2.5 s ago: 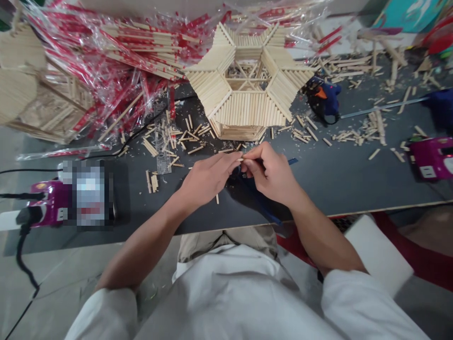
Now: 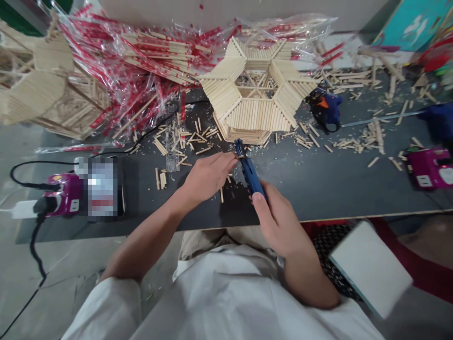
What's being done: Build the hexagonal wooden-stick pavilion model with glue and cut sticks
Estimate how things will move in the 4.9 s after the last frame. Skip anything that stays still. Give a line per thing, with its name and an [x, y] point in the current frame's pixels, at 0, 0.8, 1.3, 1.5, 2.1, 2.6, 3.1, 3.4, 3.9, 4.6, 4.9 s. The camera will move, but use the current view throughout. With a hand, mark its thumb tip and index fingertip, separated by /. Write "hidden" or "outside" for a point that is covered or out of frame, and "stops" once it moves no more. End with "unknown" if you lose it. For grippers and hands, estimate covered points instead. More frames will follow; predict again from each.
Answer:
blue ratchet cutter: [249, 173] [247, 172] [244, 171] [249, 175] [247, 185] stops
hexagonal wooden-stick pavilion model: [255, 92] [255, 92] [255, 92] [255, 92] [255, 92] [255, 92] [255, 92] [255, 92] [247, 86] [246, 92] [249, 96]
short wooden stick piece: [237, 158] [236, 157] [232, 152] [228, 151] hidden hidden [242, 166] hidden hidden hidden hidden
left hand: [235, 162]/[237, 160] [231, 160]/[235, 158] [229, 158]/[232, 156] [226, 153]/[225, 155] [213, 149]/[214, 139] [234, 163]/[240, 156] [238, 172]/[245, 168] [234, 162]/[235, 159] [236, 164]/[231, 161] [222, 152]/[222, 144] [220, 154]/[219, 152]
right hand: [255, 194]/[248, 181] [249, 187]/[248, 193] [245, 187]/[251, 196] [246, 188]/[259, 182] [306, 158]/[306, 153] [292, 153]/[289, 155] [241, 172]/[245, 172] [316, 93]/[318, 103] [282, 88]/[273, 93] [286, 111]/[282, 95] [289, 114]/[280, 94]

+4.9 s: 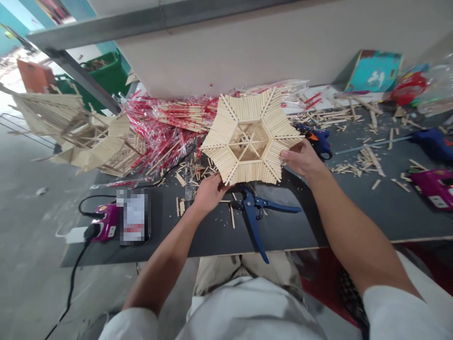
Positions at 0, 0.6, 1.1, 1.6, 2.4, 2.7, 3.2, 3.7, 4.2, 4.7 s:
hexagonal wooden-stick pavilion model: [249, 140] [250, 140] [249, 140] [248, 137] [242, 133] stops
blue glue gun with orange trigger: [317, 141] [317, 141] [317, 141] [317, 141] [318, 136] [317, 137] [344, 116] [281, 82] [252, 120] [250, 121]
left hand: [229, 184]/[229, 182] [217, 181]/[220, 179] [225, 177]/[221, 175] [226, 175]/[222, 174] [234, 180]/[233, 179] [234, 181]/[233, 178] [237, 180]/[235, 180] [235, 181]/[231, 182] stops
right hand: [280, 153]/[273, 136] [281, 156]/[276, 138] [280, 156]/[279, 139] [281, 151]/[278, 136] [315, 138]/[332, 128] [321, 150]/[330, 137] [327, 130]/[342, 120] [268, 107]/[286, 90] [259, 134]/[273, 123] [258, 133]/[267, 126]

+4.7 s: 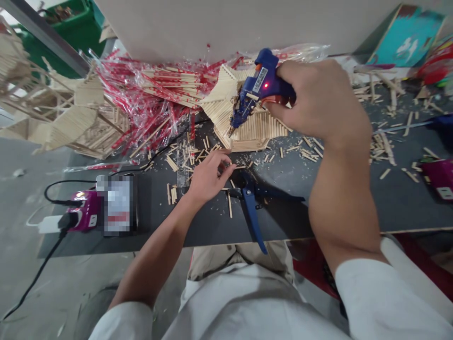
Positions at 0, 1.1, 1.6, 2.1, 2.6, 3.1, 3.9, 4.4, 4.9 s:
blue glue gun with orange trigger: [260, 87] [264, 85] [263, 85] [264, 84] [265, 83] [265, 80] [271, 75] [353, 54] [333, 99]
short wooden stick piece: [239, 167] [241, 167] [243, 167] [242, 168] [241, 168] [240, 167] [232, 163] [221, 155] [226, 158]
left hand: [233, 166]/[230, 165] [235, 169]/[231, 167] [237, 170]/[233, 167] [237, 169]/[232, 166] [237, 170]/[232, 167] [234, 167]/[229, 164] [231, 165]/[227, 161] [225, 155]/[220, 154] [231, 159]/[223, 157]
right hand: [267, 107]/[281, 96] [270, 104]/[276, 94] [269, 106]/[275, 93] [268, 106]/[278, 91] [266, 108]/[279, 93] [266, 106]/[277, 94] [268, 111]/[275, 88] [331, 84]/[348, 81] [349, 87]/[367, 87]

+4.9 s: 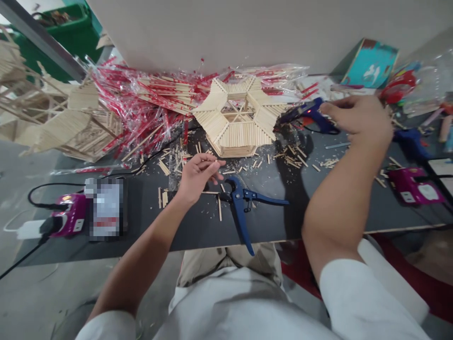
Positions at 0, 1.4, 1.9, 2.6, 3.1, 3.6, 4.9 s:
blue glue gun with orange trigger: [311, 113] [301, 129] stops
short wooden stick piece: [217, 163] [216, 170] [220, 143] stops
left hand: [221, 164]/[214, 162] [216, 172]/[212, 172] [224, 176]/[225, 176] [221, 175]/[226, 173] [220, 167]/[220, 164] [212, 150]/[209, 139] [217, 147]/[217, 137]
right hand: [324, 104]/[339, 105] [215, 173]/[216, 170] [224, 144]/[220, 143] [222, 146]/[218, 145] [226, 146]/[222, 141] [224, 145]/[223, 146] [225, 149]/[216, 145]

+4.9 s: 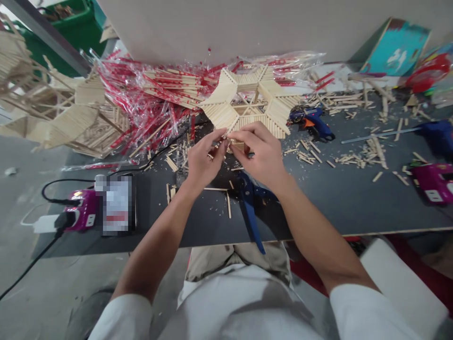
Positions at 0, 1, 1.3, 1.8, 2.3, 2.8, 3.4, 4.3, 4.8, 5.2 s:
blue ratchet cutter: [251, 200] [251, 200] [251, 200] [251, 200] [251, 200] [251, 200] [250, 202] [276, 192] [293, 186] [293, 186]
long wooden stick: [216, 189] [216, 189] [216, 189] [216, 189] [216, 189] [216, 189] [216, 189] [223, 186] [235, 187] [249, 153]
left hand: [226, 143]/[227, 131] [225, 143]/[227, 132] [225, 143]/[227, 132] [225, 143]/[227, 133] [223, 142]/[226, 133] [219, 143]/[226, 133] [194, 174]/[191, 164] [209, 185]/[210, 189] [216, 184]/[221, 186] [248, 147]/[250, 139]
right hand: [235, 144]/[226, 140] [237, 145]/[227, 141] [235, 146]/[226, 141] [236, 145]/[227, 135] [233, 145]/[226, 140] [236, 146]/[231, 136] [254, 219]/[256, 183] [301, 196]/[295, 188] [301, 194]/[290, 184] [251, 163]/[254, 147]

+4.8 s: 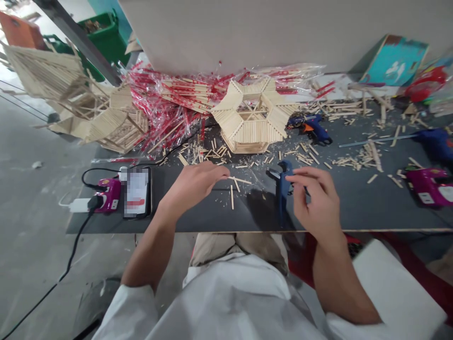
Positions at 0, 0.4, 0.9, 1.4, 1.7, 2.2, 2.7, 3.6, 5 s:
long wooden stick: [239, 179] [252, 149] [273, 97] stops
left hand: [223, 176]/[227, 178] [250, 144]/[252, 137] [229, 125]/[226, 125] [240, 126]/[237, 126] [245, 124]/[243, 125] unknown
right hand: [295, 187]/[286, 178] [252, 157]/[255, 144] [267, 106]/[274, 102] [272, 101]/[278, 99] [275, 100]/[280, 100] [275, 100]/[277, 104] [274, 100]/[278, 104] [271, 100]/[277, 102] [265, 106]/[267, 111]

